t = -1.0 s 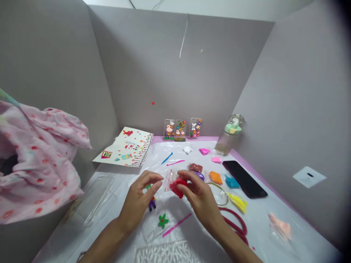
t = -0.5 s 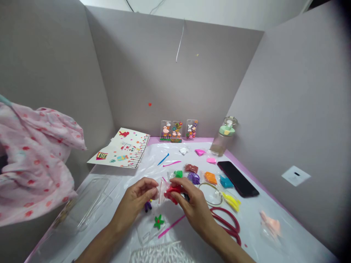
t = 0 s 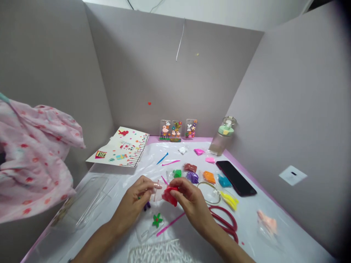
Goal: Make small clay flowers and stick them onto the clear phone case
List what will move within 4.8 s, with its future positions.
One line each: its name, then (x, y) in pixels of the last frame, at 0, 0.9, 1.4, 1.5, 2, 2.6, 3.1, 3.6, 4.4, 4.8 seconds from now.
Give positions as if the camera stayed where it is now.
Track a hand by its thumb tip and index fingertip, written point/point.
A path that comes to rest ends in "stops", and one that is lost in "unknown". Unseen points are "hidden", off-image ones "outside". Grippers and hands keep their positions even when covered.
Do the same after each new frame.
bag of red clay: (168, 194) (163, 193) (169, 198) (169, 199) (169, 201) (185, 173) (155, 163) (148, 176) stops
lump of red clay: hidden hidden hidden hidden (158, 203) (133, 171) (132, 169) (144, 182) (164, 205) (158, 198)
left hand: (155, 189)/(162, 191) (159, 192)/(162, 189) (165, 204)/(170, 197) (167, 203)/(171, 198) (161, 206)/(162, 213) (132, 172)/(138, 171) (131, 171)/(134, 169) (163, 203)/(173, 205) (163, 208)/(164, 196) (158, 201)/(162, 196)
right hand: (172, 190)/(170, 189) (166, 201)/(164, 188) (171, 201)/(169, 202) (169, 200)/(169, 204) (165, 200)/(167, 207) (187, 173)/(183, 168) (159, 166)/(155, 157) (168, 203)/(158, 192) (163, 195)/(153, 187) (158, 198)/(155, 194)

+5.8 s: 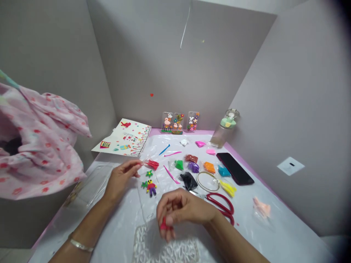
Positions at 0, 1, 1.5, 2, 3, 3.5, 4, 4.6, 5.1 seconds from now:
lump of red clay: (164, 225) hidden hidden hidden hidden hidden hidden hidden (161, 186)
left hand: (141, 165)/(141, 164) (145, 158)/(145, 158) (145, 162)/(145, 162) (147, 160)/(145, 162) (150, 164)/(163, 166) (139, 159)/(162, 149) unknown
right hand: (166, 221)/(160, 220) (155, 170)/(156, 167) (155, 169)/(155, 167) (155, 168)/(155, 165) (164, 181)/(157, 178) (131, 214)/(144, 163) (123, 227)/(129, 174) (163, 183)/(167, 161) (160, 187)/(157, 183)

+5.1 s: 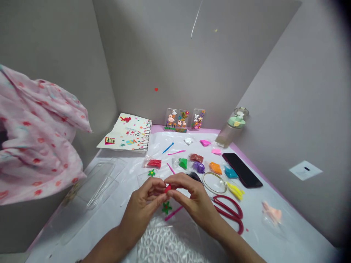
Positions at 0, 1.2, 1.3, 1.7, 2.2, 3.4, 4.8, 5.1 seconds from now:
lump of red clay: (168, 188) (167, 211) (168, 215) (170, 189) (171, 190) (171, 197) hidden hidden
clear phone case with clay figure and green flowers: (160, 194) (160, 194) (160, 194) (160, 194) (160, 194) (160, 199) (169, 184) (171, 184)
left hand: (169, 191)/(168, 188) (160, 191)/(163, 192) (156, 182)/(158, 182) (155, 182)/(160, 174) (152, 175)/(149, 189) (153, 177)/(147, 193) (156, 197)/(156, 201) (159, 197)/(155, 203)
right hand: (168, 190)/(164, 185) (164, 212)/(167, 206) (167, 213)/(166, 206) (172, 187)/(167, 187) (171, 186)/(168, 187) (171, 194)/(166, 197) (167, 205)/(166, 205) (175, 202)/(171, 207)

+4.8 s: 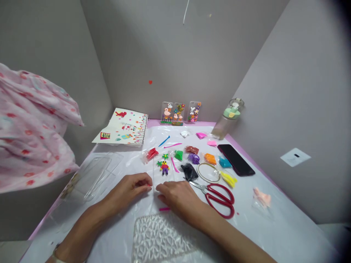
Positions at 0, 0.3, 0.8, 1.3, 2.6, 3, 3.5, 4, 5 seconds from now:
lump of red clay: hidden hidden hidden (174, 189) (160, 183) hidden hidden hidden hidden
clear phone case with clay figure and green flowers: (164, 174) (164, 173) (165, 166) stops
textured clear phone case: (165, 237) (165, 237) (159, 219) (164, 203) stops
left hand: (152, 187)/(152, 191) (154, 186)/(151, 192) (153, 179)/(148, 187) (155, 183)/(147, 194) (156, 187)/(158, 183) (154, 188)/(157, 191) (150, 173)/(153, 171) (149, 173)/(148, 177) (147, 169)/(142, 182)
right hand: (163, 194)/(162, 194) (170, 190)/(166, 194) (163, 233)/(161, 235) (165, 195)/(165, 198) (159, 185)/(163, 183) (155, 188)/(162, 188) (162, 182)/(162, 183) stops

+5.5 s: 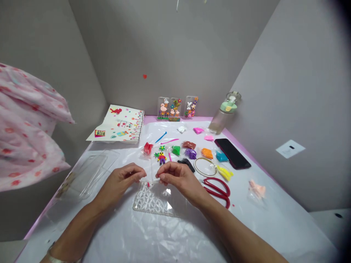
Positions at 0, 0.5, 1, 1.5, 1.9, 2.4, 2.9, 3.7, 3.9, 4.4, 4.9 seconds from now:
lump of red clay: hidden hidden hidden (159, 177) (160, 176) (154, 181) (153, 189) (152, 191) (152, 191) (153, 189) (154, 183)
small red clay petal: (143, 181) (148, 185) (148, 186) (147, 188) stops
left hand: (146, 173)/(146, 178) (145, 186)/(147, 188) (145, 187)/(147, 189) (146, 190)/(147, 189) (147, 191)/(143, 188) (151, 183)/(154, 184) (145, 173)/(146, 173) (143, 170)/(142, 168) (140, 165)/(136, 177) (145, 172)/(142, 173) (145, 171)/(144, 172)
right hand: (158, 176)/(159, 176) (157, 179)/(157, 178) (157, 181)/(157, 179) (156, 181)/(156, 178) (157, 179)/(158, 176) (152, 183)/(156, 181) (154, 188)/(154, 186) (151, 194)/(147, 194) (151, 194)/(149, 194) (152, 193)/(149, 192) (153, 188)/(151, 184)

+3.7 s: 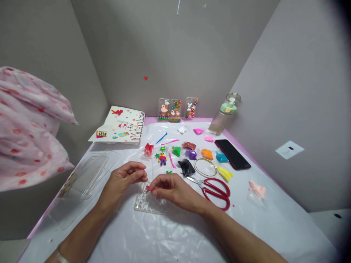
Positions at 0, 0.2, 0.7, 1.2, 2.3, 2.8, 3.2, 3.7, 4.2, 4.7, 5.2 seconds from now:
lump of red clay: (154, 191) (153, 191) (154, 189) (155, 184) (167, 176) (165, 180) (164, 179) hidden hidden hidden hidden
small red clay petal: hidden hidden hidden hidden (152, 178) (151, 181) (151, 181) (152, 180) (152, 184) stops
left hand: (144, 170)/(144, 169) (141, 166)/(138, 177) (146, 172)/(143, 173) (147, 171)/(145, 173) (152, 177)/(150, 176) (152, 182)/(152, 185) (150, 184)/(156, 186) (151, 182)/(153, 184) (144, 174)/(145, 173) (146, 176)/(147, 176) (146, 176)/(147, 177)
right hand: (153, 194)/(149, 194) (153, 194)/(150, 194) (153, 193)/(150, 192) (154, 188)/(152, 185) (153, 180)/(157, 182) (148, 188)/(156, 185) (149, 188)/(156, 185) (155, 180)/(155, 184) (157, 183)/(155, 185) (155, 186)/(152, 187) (153, 186)/(152, 188)

